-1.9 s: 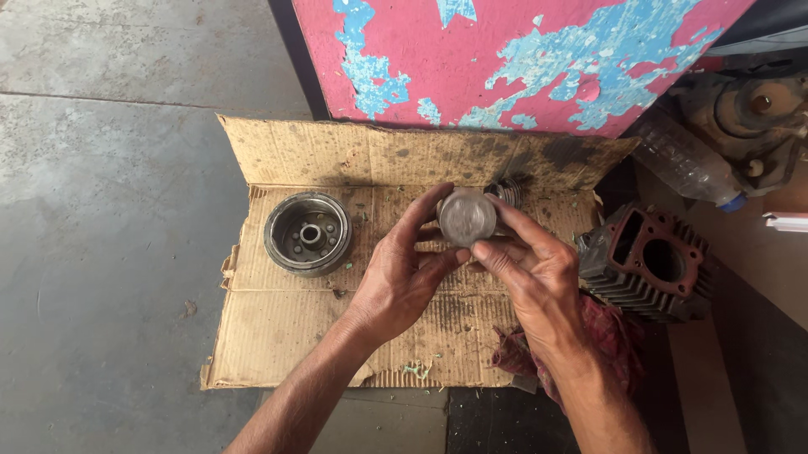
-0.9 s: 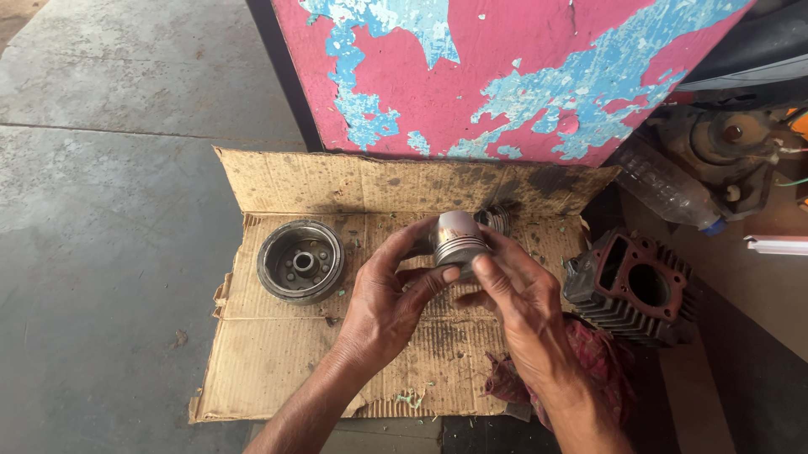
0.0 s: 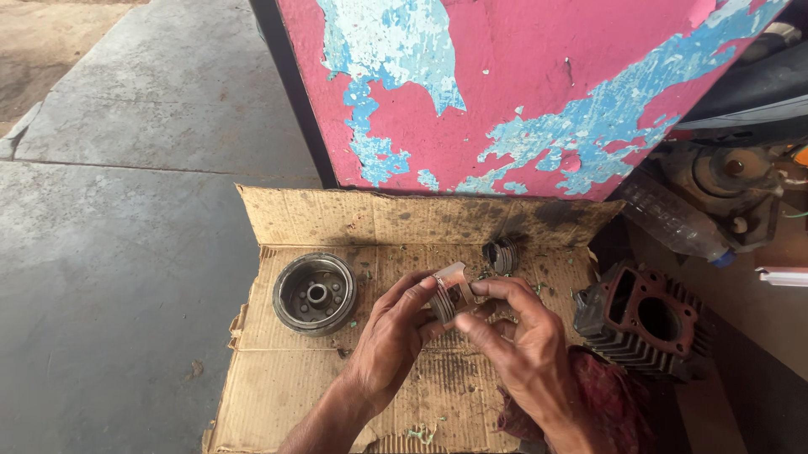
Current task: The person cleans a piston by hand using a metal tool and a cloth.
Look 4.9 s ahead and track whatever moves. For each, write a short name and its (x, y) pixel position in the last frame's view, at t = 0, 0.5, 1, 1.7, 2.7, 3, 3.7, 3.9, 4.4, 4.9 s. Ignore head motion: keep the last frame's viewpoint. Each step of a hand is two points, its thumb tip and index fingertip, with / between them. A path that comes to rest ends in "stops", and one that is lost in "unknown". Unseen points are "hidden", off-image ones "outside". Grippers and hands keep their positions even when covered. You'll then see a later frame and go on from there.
silver piston with amber-stained interior: (452, 291) (449, 285) (466, 293) (465, 296) (463, 295) (451, 308) (436, 312) (435, 313) (436, 310) (443, 308)
left hand: (424, 280)/(449, 271) (427, 283)/(435, 262) (456, 313)/(446, 266) (464, 311)/(453, 272) (464, 310)/(449, 273) (428, 285)/(450, 302) (407, 288)/(449, 303) (411, 291)/(453, 311) (405, 276)/(444, 287) (405, 275)/(449, 279)
right hand: (463, 320)/(471, 296) (481, 299)/(471, 286) (484, 302)/(473, 275) (477, 326)/(481, 274) (473, 326)/(478, 277) (468, 332)/(470, 286) (441, 349)/(453, 293) (436, 353)/(456, 299) (438, 345)/(455, 288) (447, 339)/(461, 280)

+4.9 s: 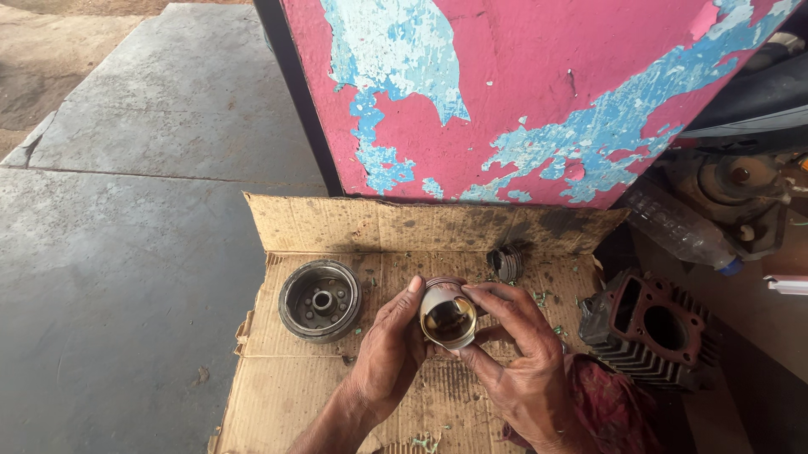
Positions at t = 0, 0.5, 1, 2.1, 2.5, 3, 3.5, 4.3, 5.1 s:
silver piston with amber-stained interior: (448, 315) (449, 316) (448, 320) (693, 298) (635, 299) (536, 304) (535, 298) (533, 289) (533, 289)
piston with blackened interior: (505, 264) (505, 264) (505, 264) (505, 264) (505, 264) (505, 264) (510, 268) (435, 361) (405, 366)
left hand: (411, 282)/(454, 286) (413, 281)/(456, 287) (412, 289)/(454, 302) (436, 305)/(440, 299) (441, 306)/(446, 297) (428, 313)/(427, 299) (419, 314)/(417, 299) (437, 434)/(440, 342) (434, 412)/(406, 337)
right hand: (452, 346)/(466, 288) (452, 347)/(468, 285) (445, 355)/(465, 287) (674, 303)/(712, 281) (604, 310)/(645, 283) (521, 317)/(553, 282) (501, 282)/(526, 276) (508, 381)/(463, 389) (544, 403)/(554, 388)

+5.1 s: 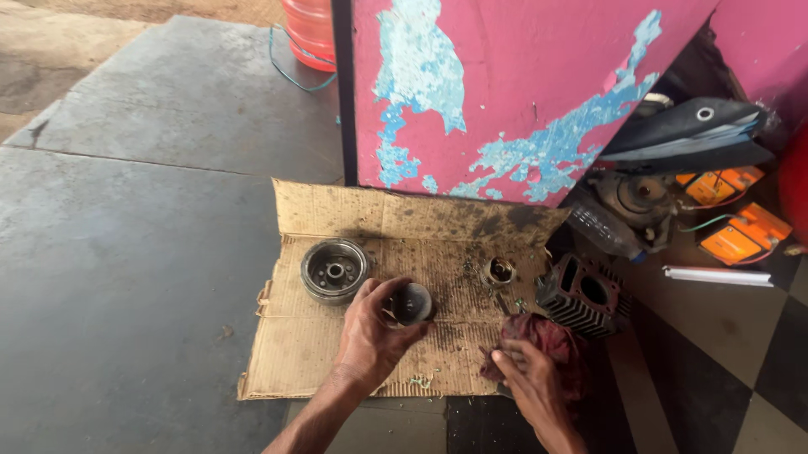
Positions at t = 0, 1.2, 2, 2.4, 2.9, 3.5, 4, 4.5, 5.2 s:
piston with blackened interior: (408, 304) (415, 313) (427, 302) (424, 309) stops
flat metal blade: (502, 305) hidden (481, 310) (465, 321) (462, 319) (462, 316) (466, 315) (452, 324) (448, 329)
left hand: (431, 331)/(410, 283) (421, 341)/(406, 300) (430, 330)/(426, 291) (427, 336)/(424, 300) (428, 334)/(426, 303) (439, 328)/(422, 307) stops
right hand: (499, 351)/(506, 344) (508, 320)/(518, 316) (482, 313)/(477, 295) (466, 325)/(459, 311) (462, 325)/(456, 311) (464, 325)/(462, 308) (466, 324)/(462, 305) (462, 337)/(454, 318) (457, 339)/(450, 322)

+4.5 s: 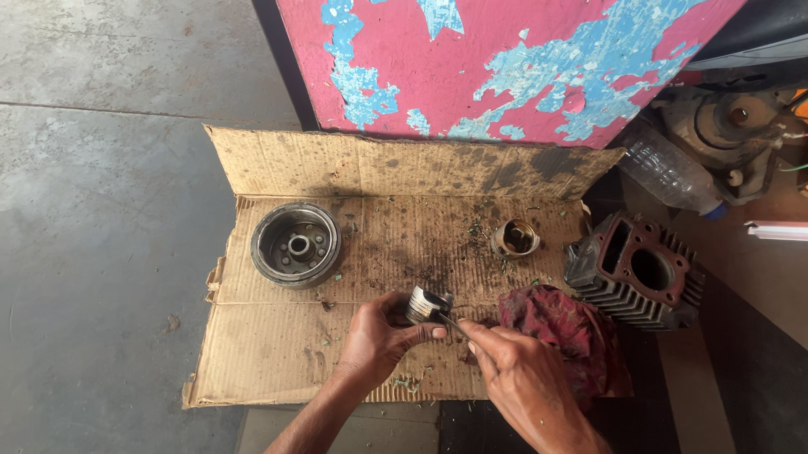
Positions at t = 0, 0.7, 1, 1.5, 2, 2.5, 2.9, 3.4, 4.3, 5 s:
piston with blackened interior: (428, 306) (426, 310) (431, 304) (413, 307) (433, 321) (428, 324) (429, 327) (435, 329) (439, 299) (443, 299)
flat metal blade: (461, 329) (457, 337) (467, 338) (509, 372) (510, 330) (508, 312) (495, 323) (489, 325) (508, 278) (508, 278)
left hand: (443, 335)/(419, 305) (442, 339)/(417, 304) (440, 336)/(417, 287) (418, 333)/(401, 276) (436, 350)/(424, 291) (432, 351)/(425, 297) (429, 354)/(429, 301) (429, 357)/(436, 306) (449, 312)/(436, 292) (460, 322)/(437, 286)
right hand: (474, 347)/(464, 318) (467, 349)/(458, 324) (476, 352)/(468, 329) (489, 339)/(480, 305) (499, 316)/(488, 313) (476, 319)/(469, 309) (463, 326)/(458, 313) (458, 331)/(457, 321) (464, 319)/(457, 316) (469, 324)/(462, 316)

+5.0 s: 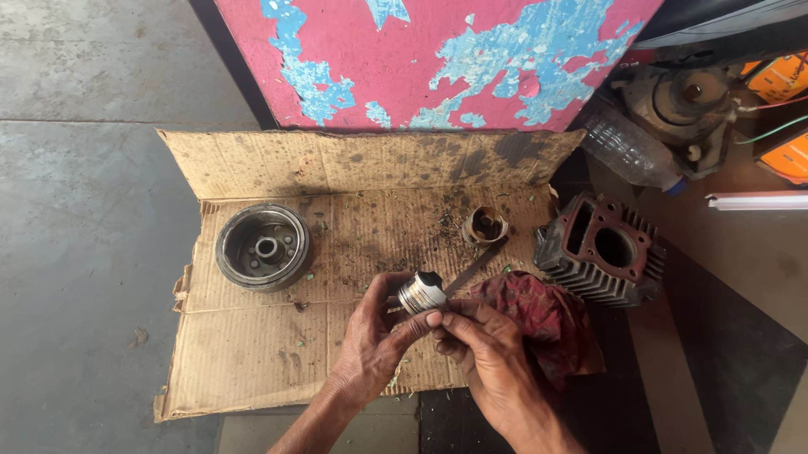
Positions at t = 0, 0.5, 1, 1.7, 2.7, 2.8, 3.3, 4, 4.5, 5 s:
piston with blackened interior: (422, 294) (423, 295) (398, 278) (414, 296) (412, 282) (402, 279) (392, 270) (394, 284) (402, 290) (407, 295)
dark red cloth: (537, 318) (537, 318) (495, 338) (440, 343) (440, 328) (433, 330) (461, 366) stops
flat metal blade: (472, 270) (472, 270) (472, 270) (472, 270) (472, 270) (472, 270) (472, 270) (472, 270) (463, 290) (471, 239)
long metal rod tool: hidden hidden hidden (527, 311) (527, 311) (527, 311) (524, 324) (509, 302) hidden hidden
left hand: (437, 316)/(416, 281) (436, 313)/(421, 284) (387, 277)/(398, 272) (424, 304)/(409, 291) (428, 298)/(408, 267) (417, 286)/(396, 261) (411, 303)/(380, 246) (418, 313)/(392, 262) (420, 320)/(400, 266) (418, 326)/(403, 272)
right hand: (450, 317)/(443, 309) (449, 317)/(437, 315) (499, 311)/(527, 274) (452, 305)/(442, 309) (452, 295)/(442, 291) (457, 290)/(448, 294) (513, 300)/(528, 284) (502, 318)/(526, 299) (495, 295)/(464, 276) (488, 261)/(488, 256)

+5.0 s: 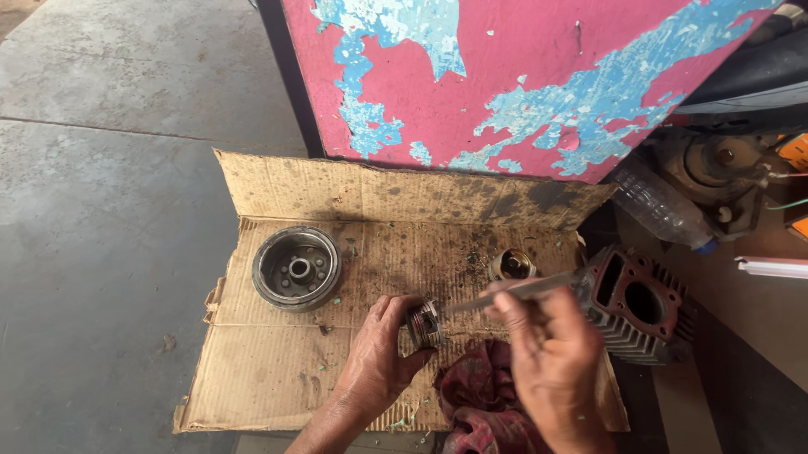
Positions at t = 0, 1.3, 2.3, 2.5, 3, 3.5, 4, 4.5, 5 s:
piston with blackened interior: (423, 323) (395, 284) (409, 295) (413, 299) (403, 305) (396, 334) (389, 365) hidden hidden
dark red cloth: (482, 399) (482, 399) (482, 399) (482, 399) (482, 399) (482, 399) (471, 397) (387, 346) (271, 415)
flat metal blade: (518, 291) (547, 277) hidden hidden hidden (517, 306) (517, 306) hidden hidden
short steel piston pin: hidden (411, 351) (475, 308) (477, 301) (478, 307) (464, 325) (412, 281) hidden hidden
left hand: (432, 355)/(420, 301) (412, 304)/(379, 271) (383, 285)/(419, 299) (386, 287)/(416, 300) (420, 327)/(401, 282) (451, 317)/(451, 303) (422, 301)/(419, 278) (431, 309)/(439, 287) (414, 286)/(453, 292)
right hand: (507, 298)/(507, 293) (533, 293)/(533, 284) (480, 312)/(465, 297) (485, 315)/(468, 279) (468, 321)/(466, 297) (443, 337)/(459, 284) (492, 413)/(482, 364) (452, 277)/(447, 252) (446, 271)/(453, 242)

